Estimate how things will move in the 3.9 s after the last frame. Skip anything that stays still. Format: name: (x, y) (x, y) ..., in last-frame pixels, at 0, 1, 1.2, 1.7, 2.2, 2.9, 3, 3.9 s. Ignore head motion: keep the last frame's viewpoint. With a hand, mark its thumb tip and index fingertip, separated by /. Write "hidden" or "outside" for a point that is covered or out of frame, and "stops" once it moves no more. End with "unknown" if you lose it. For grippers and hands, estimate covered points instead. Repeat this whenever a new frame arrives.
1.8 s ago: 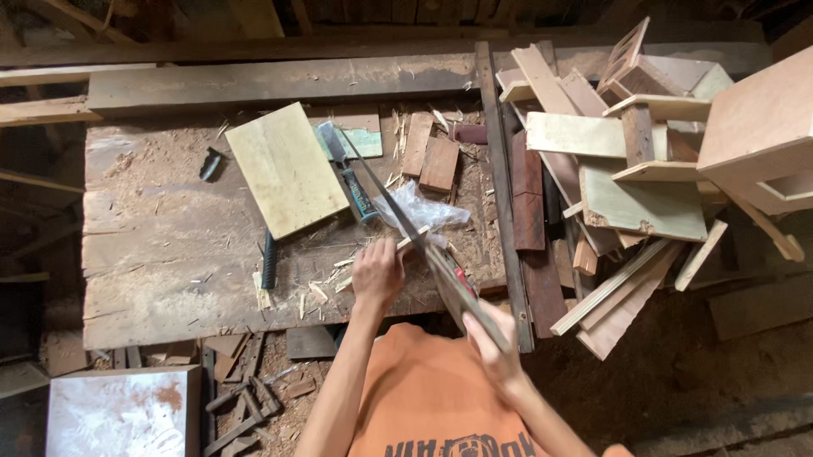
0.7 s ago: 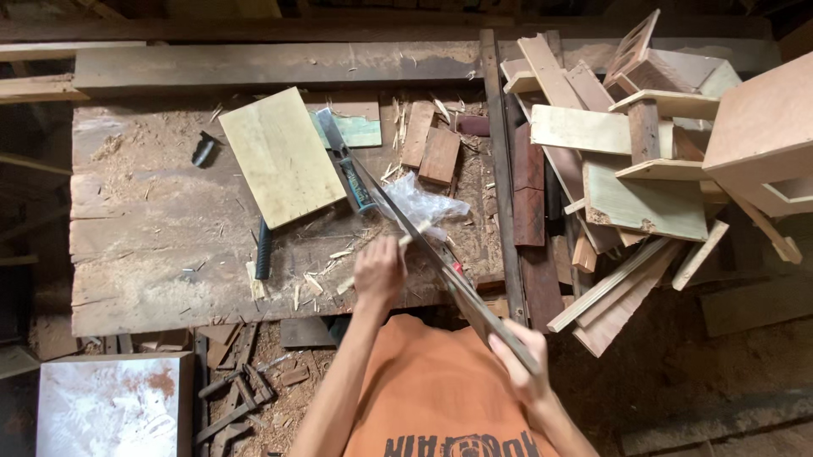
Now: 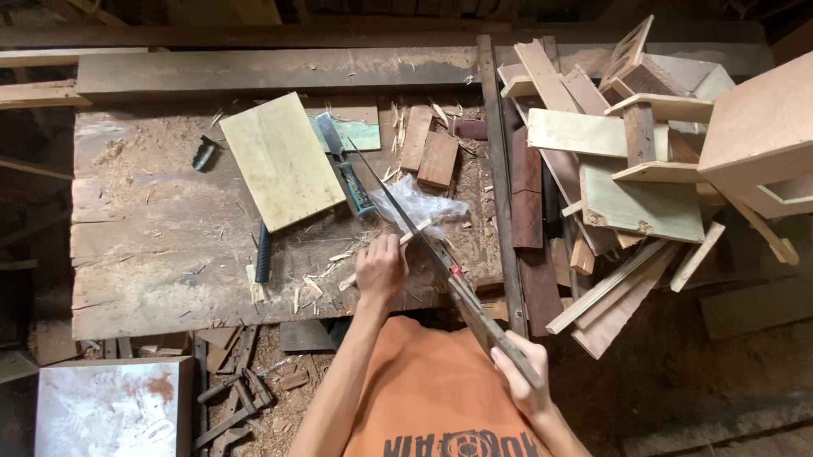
hand saw with wooden handle: (446, 273) (425, 257) (441, 277) (427, 263) (433, 269) (422, 270) (427, 273) (417, 252)
small thin wooden board: (385, 254) (381, 260) (373, 256) (382, 269) (381, 263) (366, 258) stops
left hand: (398, 238)/(390, 243) (392, 245)/(389, 244) (389, 246)/(381, 242) (396, 252)/(390, 260) (401, 255)/(390, 257) (384, 250)/(374, 245) (381, 247)/(371, 244) (390, 246)/(377, 249)
right hand: (488, 338)/(489, 348) (479, 335)/(484, 344) (487, 336)/(490, 351) (476, 335)/(478, 345) (482, 345)/(482, 351) (480, 342)/(488, 353) (478, 341)/(485, 351) (465, 327)/(471, 341)

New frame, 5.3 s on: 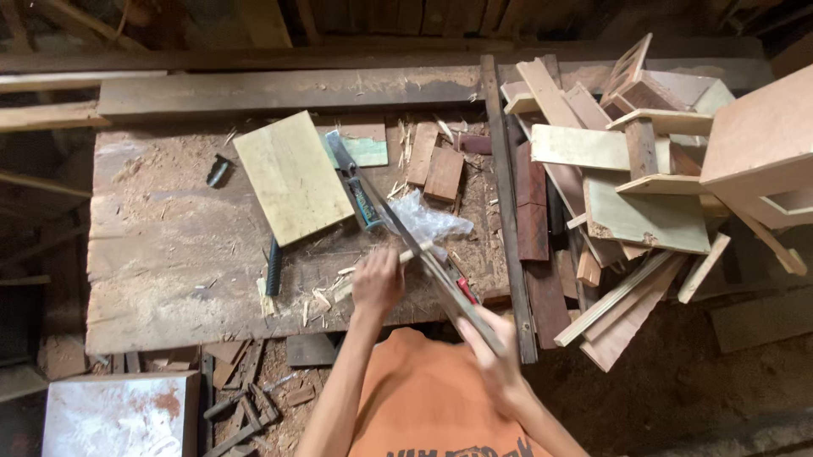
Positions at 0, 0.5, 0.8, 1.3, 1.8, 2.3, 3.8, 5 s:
hand saw with wooden handle: (423, 256) (426, 262) (432, 270) (436, 278) (442, 290) (440, 278) (439, 290) (444, 288)
right hand: (467, 326)/(468, 339) (468, 339)/(473, 351) (479, 343)/(483, 354) (487, 359)/(493, 367) (483, 355)/(487, 363) (482, 343)/(483, 356) (476, 355)/(474, 358) (483, 354)/(483, 363)

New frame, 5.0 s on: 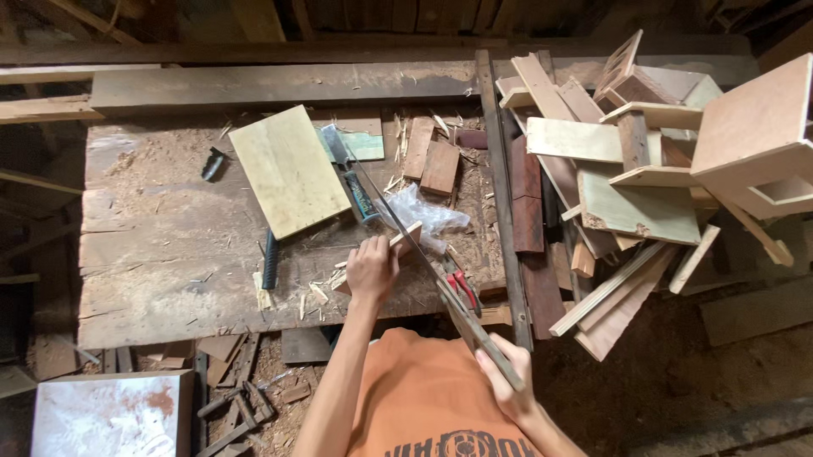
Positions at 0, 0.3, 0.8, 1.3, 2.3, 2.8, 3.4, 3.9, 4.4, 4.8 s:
hand saw with wooden handle: (438, 279) (437, 278) (443, 277) (429, 261) (442, 280) (434, 271) (442, 279) (443, 268) (426, 247) (425, 243)
small thin wooden board: (379, 256) (379, 260) (388, 269) (390, 271) (385, 266) (384, 270) (380, 261) (382, 265) stops
left hand: (396, 248)/(385, 249) (397, 249)/(386, 251) (404, 258)/(394, 260) (405, 256)/(395, 262) (402, 255)/(393, 259) (398, 250)/(389, 253) (398, 251)/(389, 250) (398, 252)/(389, 250) (403, 256)/(395, 258) (403, 255)/(395, 256)
right hand: (478, 344)/(478, 353) (481, 349)/(487, 360) (487, 343)/(489, 354) (478, 336)/(482, 347) (475, 339)/(475, 350) (475, 341)/(473, 346) (489, 348)/(493, 358) (499, 331)/(503, 341) (475, 309)/(481, 325) (473, 304)/(478, 317)

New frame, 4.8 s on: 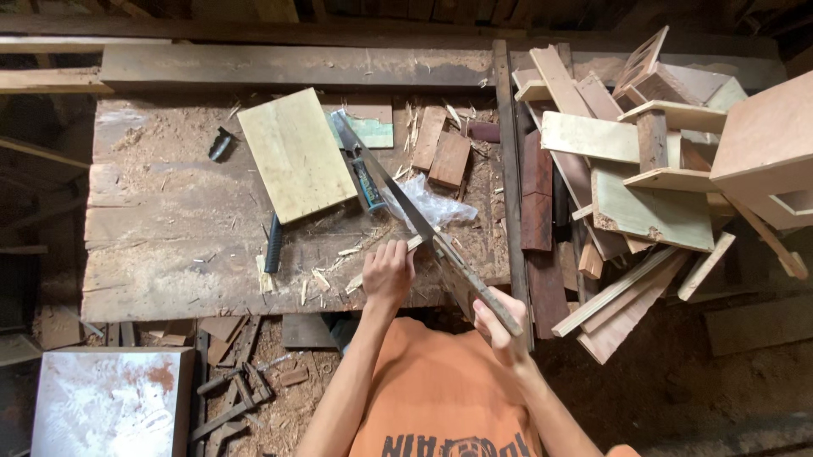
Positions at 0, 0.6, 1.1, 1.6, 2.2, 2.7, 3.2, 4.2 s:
hand saw with wooden handle: (434, 237) (421, 243) (429, 246) (434, 255) (447, 268) (440, 240) (448, 262) (438, 241)
right hand: (481, 302)/(484, 315) (458, 299)/(464, 307) (476, 319)/(483, 336) (478, 335)/(477, 340) (486, 336)/(479, 333) (484, 318)/(484, 335) (484, 327)/(485, 343) (480, 315)/(481, 333)

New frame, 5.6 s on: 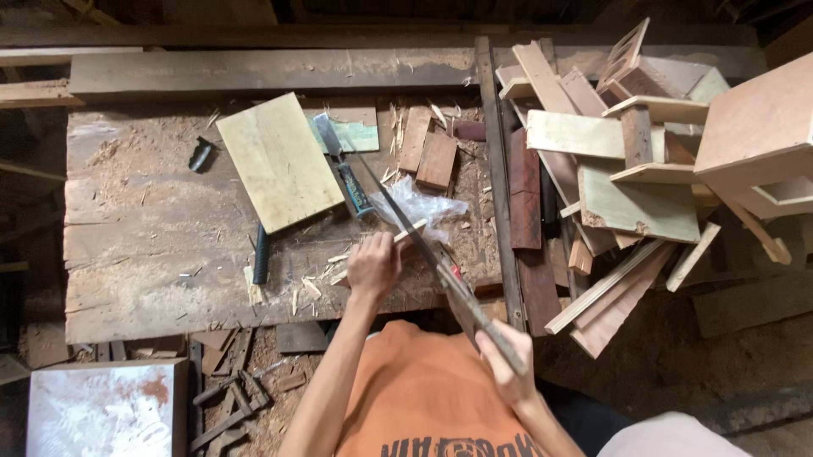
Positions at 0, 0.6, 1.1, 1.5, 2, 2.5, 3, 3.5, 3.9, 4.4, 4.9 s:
hand saw with wooden handle: (440, 267) (432, 248) (441, 267) (439, 265) (430, 245) (438, 256) (441, 270) (438, 255) (439, 258) (434, 254) (437, 278)
small thin wooden board: (379, 251) (381, 245) (383, 256) (382, 251) (392, 262) (385, 248) (382, 247) (395, 259) (386, 253) (381, 250) (372, 255)
right hand: (476, 324)/(477, 339) (479, 325)/(480, 338) (474, 323)/(476, 340) (474, 324)/(475, 341) (477, 317)/(480, 334) (477, 326)/(474, 341) (476, 328)/(473, 341) (479, 328)/(475, 332) (482, 331)/(479, 344) (477, 332)/(482, 346) (483, 341)/(488, 351)

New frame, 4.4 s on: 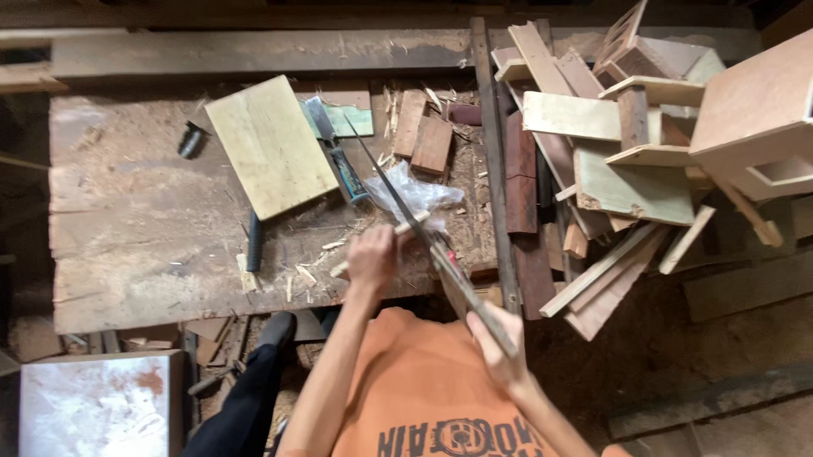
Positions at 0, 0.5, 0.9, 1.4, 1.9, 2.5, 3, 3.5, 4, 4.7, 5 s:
hand saw with wooden handle: (433, 246) (436, 271) (423, 244) (431, 244) (439, 260) (427, 238) (436, 262) (429, 235) (425, 239) (427, 239) (434, 252)
small thin wooden board: (380, 244) (371, 248) (374, 248) (380, 244) (378, 244) (384, 247) (384, 249) (392, 255) (381, 242) (390, 260) (390, 261)
left hand: (408, 238)/(392, 243) (391, 234)/(380, 230) (390, 236)/(381, 240) (402, 238)/(391, 241) (399, 233)/(390, 236) (404, 239)/(394, 242) (403, 241)/(395, 240) (398, 243)/(396, 248) (398, 237)/(390, 236) (404, 246)/(398, 249) (402, 240)/(396, 248)
right hand: (477, 324)/(482, 338) (483, 333)/(488, 343) (467, 308)/(472, 321) (474, 314)/(476, 325) (475, 317)/(470, 328) (471, 317)/(467, 328) (466, 318)/(466, 333) (466, 312)/(466, 327) (466, 315)/(464, 328) (469, 314)/(470, 333) (470, 319)/(466, 334)

